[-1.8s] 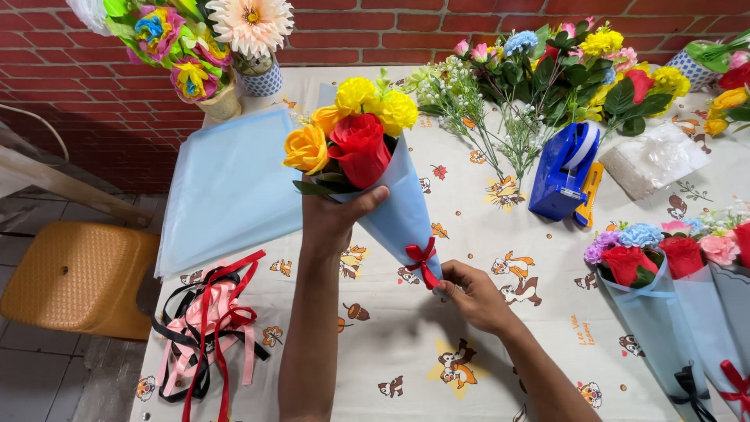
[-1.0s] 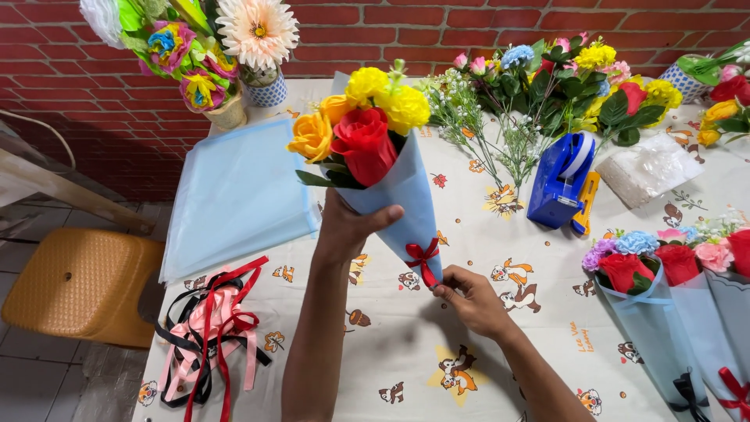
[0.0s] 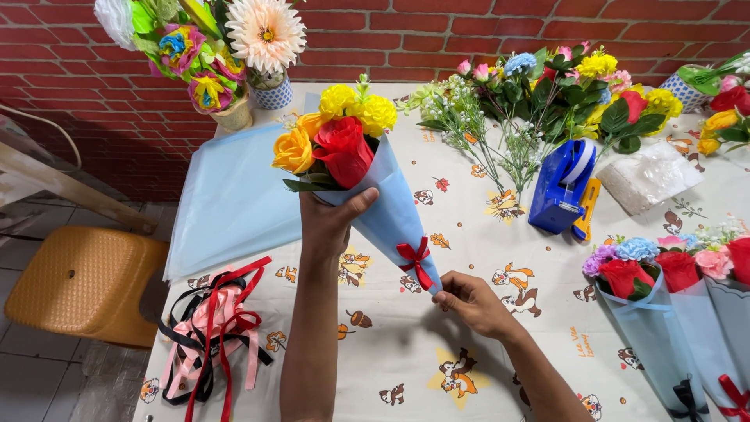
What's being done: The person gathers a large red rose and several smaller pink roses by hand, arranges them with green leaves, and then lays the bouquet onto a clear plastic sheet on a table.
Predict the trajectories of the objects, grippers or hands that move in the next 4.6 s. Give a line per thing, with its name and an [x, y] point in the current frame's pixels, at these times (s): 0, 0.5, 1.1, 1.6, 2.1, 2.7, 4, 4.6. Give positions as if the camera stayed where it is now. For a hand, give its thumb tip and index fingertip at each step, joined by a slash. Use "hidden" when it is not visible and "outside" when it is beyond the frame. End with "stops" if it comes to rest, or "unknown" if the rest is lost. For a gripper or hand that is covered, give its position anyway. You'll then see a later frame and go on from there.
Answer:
blue-wrapped bouquet of red, orange and yellow flowers with red bow: [367, 182] [369, 186] [362, 182] [417, 205] [532, 254] [732, 313] [717, 296] [717, 296]
left hand: [376, 191]/[338, 149] [371, 189]/[329, 145] [362, 180]/[322, 141] [423, 203]/[395, 154] [459, 242]/[456, 185] [404, 190]/[407, 185] [401, 185]/[405, 198] [409, 191]/[405, 208]
right hand: [436, 295]/[431, 296] [441, 296]/[436, 298] [440, 304]/[436, 305] [478, 281]/[444, 240] [549, 274]/[537, 247] [740, 304]/outside [499, 233]/[491, 232] [430, 199]/[425, 200]

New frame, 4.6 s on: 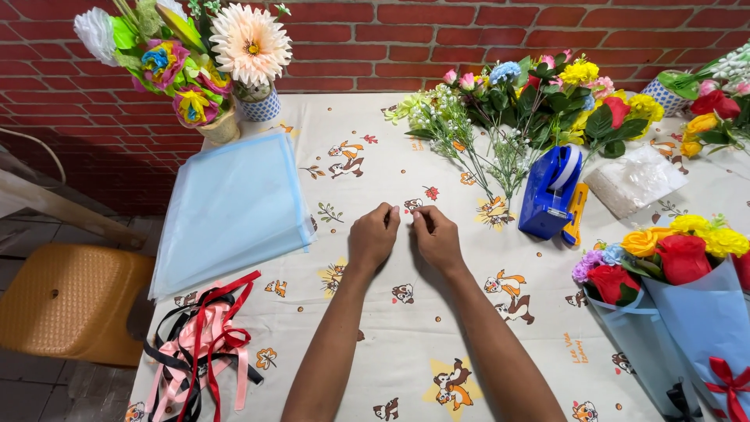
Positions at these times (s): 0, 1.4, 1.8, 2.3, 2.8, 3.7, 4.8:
clear plastic sheet with blue border: [231, 210] [231, 210] [236, 209] [236, 200] [271, 125] [389, 172] [408, 202]
left hand: [395, 205]/[392, 222] [272, 250]/[263, 240] [260, 241]/[260, 239] [215, 211]/[215, 209] [263, 185]/[266, 180] [312, 203]/[318, 201] [381, 237]/[376, 219]
right hand: [417, 213]/[412, 214] [423, 207]/[412, 213] [424, 207]/[412, 213] [424, 206]/[413, 210] [396, 222]/[383, 221] [442, 196]/[439, 190] [468, 223]/[494, 201]

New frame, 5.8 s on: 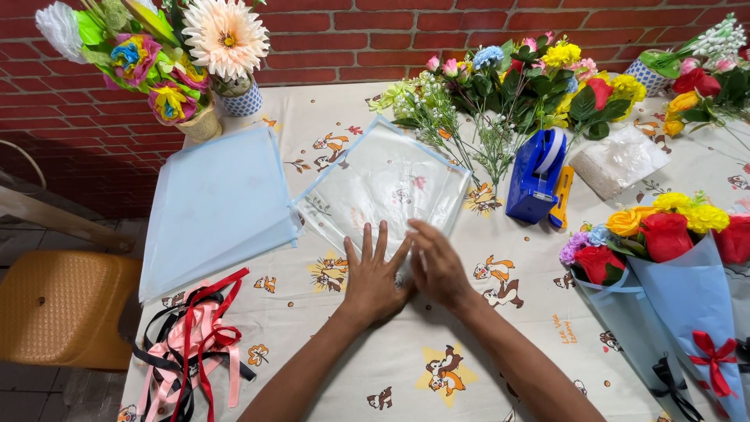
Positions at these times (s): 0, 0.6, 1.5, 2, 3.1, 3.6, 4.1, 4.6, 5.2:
left hand: [419, 278]/[409, 237] [413, 280]/[392, 230] [385, 239]/[346, 212] [385, 248]/[366, 209] [413, 265]/[395, 232] [411, 264]/[395, 232] [414, 266]/[394, 232] [414, 270]/[389, 231] [403, 218]/[389, 200]
right hand: [411, 249]/[404, 233] [405, 247]/[410, 224] [383, 273]/[404, 225] [403, 253]/[402, 226] [439, 224]/[441, 205] [462, 207]/[470, 189] [457, 208]/[464, 192] [406, 249]/[399, 231] [407, 248]/[401, 232]

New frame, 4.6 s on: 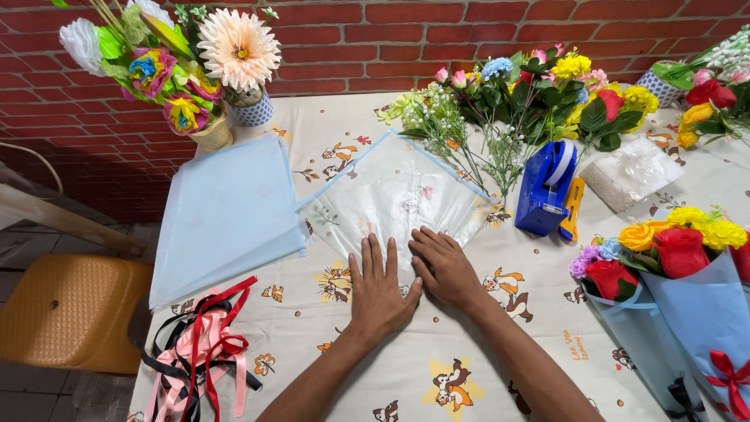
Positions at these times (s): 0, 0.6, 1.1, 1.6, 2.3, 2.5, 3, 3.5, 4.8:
large red rose with stem: [606, 115] [606, 115] [606, 115] [606, 115] [606, 105] [614, 88] [439, 59] [397, 113] [392, 130]
left hand: [420, 281]/[395, 241] [409, 229]/[395, 210] [420, 250]/[434, 240] [444, 254]/[443, 231] [447, 254]/[441, 229] [448, 255]/[444, 225] [448, 258]/[434, 229] [443, 253]/[433, 231] [401, 177]/[413, 177]
right hand: [412, 260]/[405, 241] [413, 259]/[407, 242] [491, 212]/[476, 218] [589, 164]/[587, 164] [575, 162]/[583, 170] [591, 143]/[589, 154] [455, 165]/[448, 165] [429, 208]/[425, 211] [405, 235]/[406, 241]

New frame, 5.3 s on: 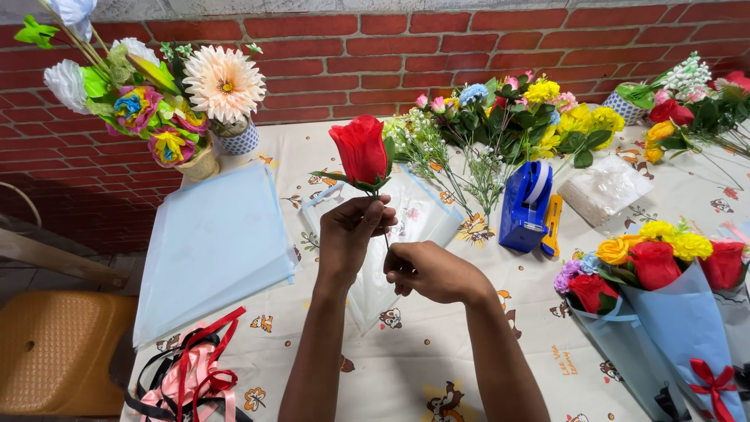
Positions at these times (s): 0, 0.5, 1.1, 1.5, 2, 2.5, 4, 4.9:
large red rose with stem: [367, 168] [371, 170] [372, 169] [372, 172] [371, 172] [352, 169] stops
sprig of small pink roses: [516, 88] [516, 88] [516, 88] [516, 88] [462, 102] [403, 101] [376, 140] [379, 138]
left hand: [382, 202]/[387, 202] [380, 202]/[390, 200] [379, 202]/[391, 201] [380, 207]/[389, 207] [379, 207]/[382, 209] [371, 201]/[371, 207] stops
right hand: [391, 277]/[390, 276] [392, 273]/[390, 280] [487, 181]/[494, 174] [488, 169]/[489, 169] [445, 197]/[445, 181] [402, 247]/[399, 235] [379, 261]/[384, 251] [376, 253]/[374, 245]

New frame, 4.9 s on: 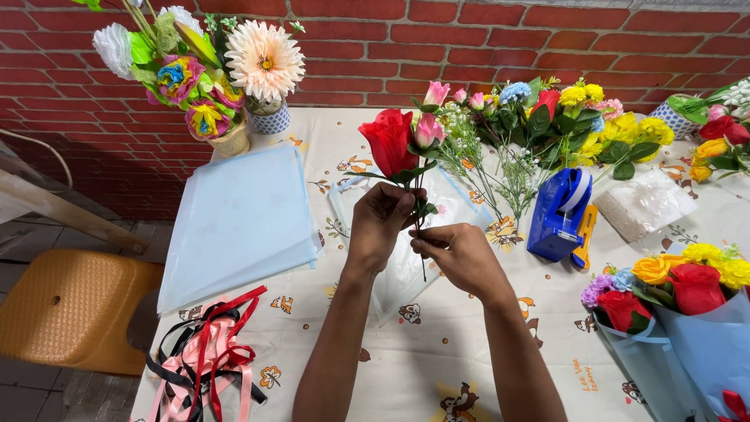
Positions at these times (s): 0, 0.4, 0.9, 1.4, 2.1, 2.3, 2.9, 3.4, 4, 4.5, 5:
large red rose with stem: [395, 158] [409, 130] [421, 129] [419, 128] [405, 125] [417, 127] [411, 126] [386, 123] [385, 123] [401, 129] [387, 126]
sprig of small pink roses: [430, 124] [444, 105] [462, 103] [458, 102] [442, 99] [456, 102] [453, 108] [415, 107] [407, 106] [439, 117] [420, 108]
sprig of small pink roses: [471, 103] [471, 103] [471, 103] [471, 103] [471, 103] [471, 103] [480, 99] [456, 57] [427, 79] [442, 82] [417, 79]
left hand: [414, 192]/[412, 196] [426, 203]/[415, 185] [436, 210]/[434, 206] [435, 211]/[433, 207] [430, 204]/[428, 205] [432, 208]/[431, 205] [420, 209]/[424, 206] [413, 202]/[415, 204] [415, 202]/[415, 204] [411, 205]/[416, 204] [406, 205]/[401, 193]
right hand: [411, 242]/[408, 234] [421, 230]/[418, 225] [423, 231]/[420, 227] [420, 237]/[422, 236] [490, 188]/[485, 195] [515, 162]/[516, 158] [524, 169]/[524, 163] [474, 164]/[469, 161] [416, 212]/[414, 202] stops

